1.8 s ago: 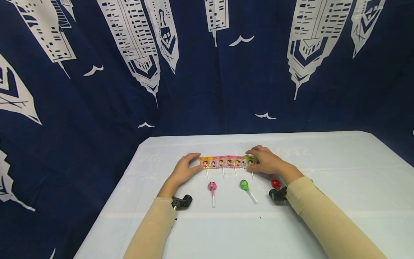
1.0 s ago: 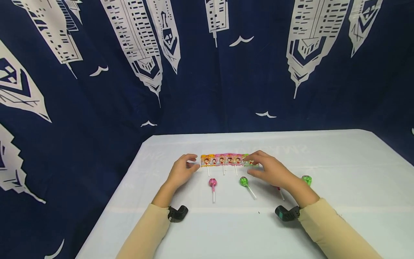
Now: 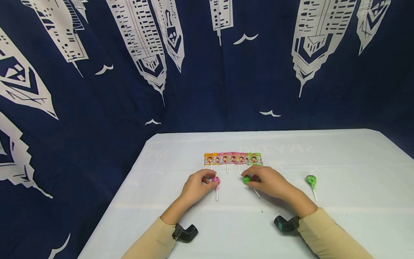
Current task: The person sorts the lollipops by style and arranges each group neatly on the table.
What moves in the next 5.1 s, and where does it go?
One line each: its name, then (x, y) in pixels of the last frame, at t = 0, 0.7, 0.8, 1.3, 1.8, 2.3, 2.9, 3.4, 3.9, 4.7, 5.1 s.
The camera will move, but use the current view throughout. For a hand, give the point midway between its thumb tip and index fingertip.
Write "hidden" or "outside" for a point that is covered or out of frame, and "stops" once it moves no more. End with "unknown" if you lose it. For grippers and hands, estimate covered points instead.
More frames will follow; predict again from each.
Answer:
pink round lollipop: (217, 183) (216, 184) (216, 184) (211, 181) (206, 182) stops
green round lollipop: (247, 181) (248, 182) (248, 182) (248, 182) (248, 182) (247, 182) (249, 181) (233, 176) (219, 178) (214, 183) (213, 182)
left hand: (221, 179) (222, 181) (222, 181) (217, 178) (212, 179) stops
right hand: (250, 181) (250, 181) (251, 181) (251, 182) (251, 182) (251, 180) (251, 179) (236, 174) (222, 175) (216, 180) (216, 180)

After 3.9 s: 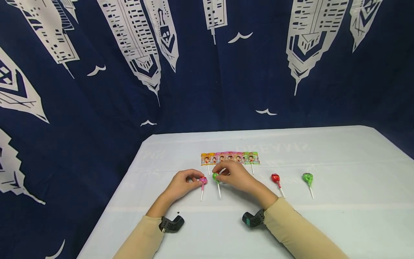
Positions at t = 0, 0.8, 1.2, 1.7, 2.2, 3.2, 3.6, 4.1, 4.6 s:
right hand: (219, 175) (213, 181) (213, 180) (213, 180) (214, 177) (254, 169) (271, 166) (277, 172) (277, 176)

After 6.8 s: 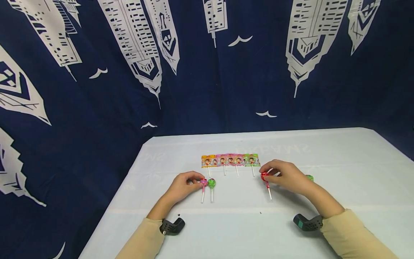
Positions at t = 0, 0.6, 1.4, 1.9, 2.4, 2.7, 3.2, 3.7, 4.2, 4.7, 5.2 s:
red round lollipop: (265, 178) (243, 177) (220, 185) stops
right hand: (267, 176) (245, 174) (222, 182) (221, 183) (221, 182) (222, 181) (235, 180) (263, 176) (288, 174) (301, 175) (307, 178)

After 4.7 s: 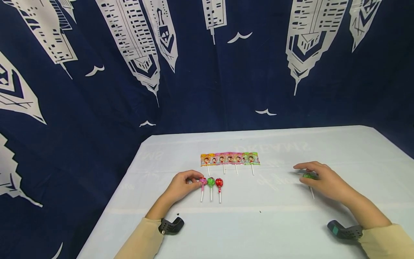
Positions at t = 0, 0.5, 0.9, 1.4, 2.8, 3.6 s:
green round lollipop: (309, 178) (308, 179) (308, 179) (307, 179) (250, 180) (228, 185)
right hand: (301, 173) (307, 176) (308, 177) (307, 176) (252, 177) (231, 182)

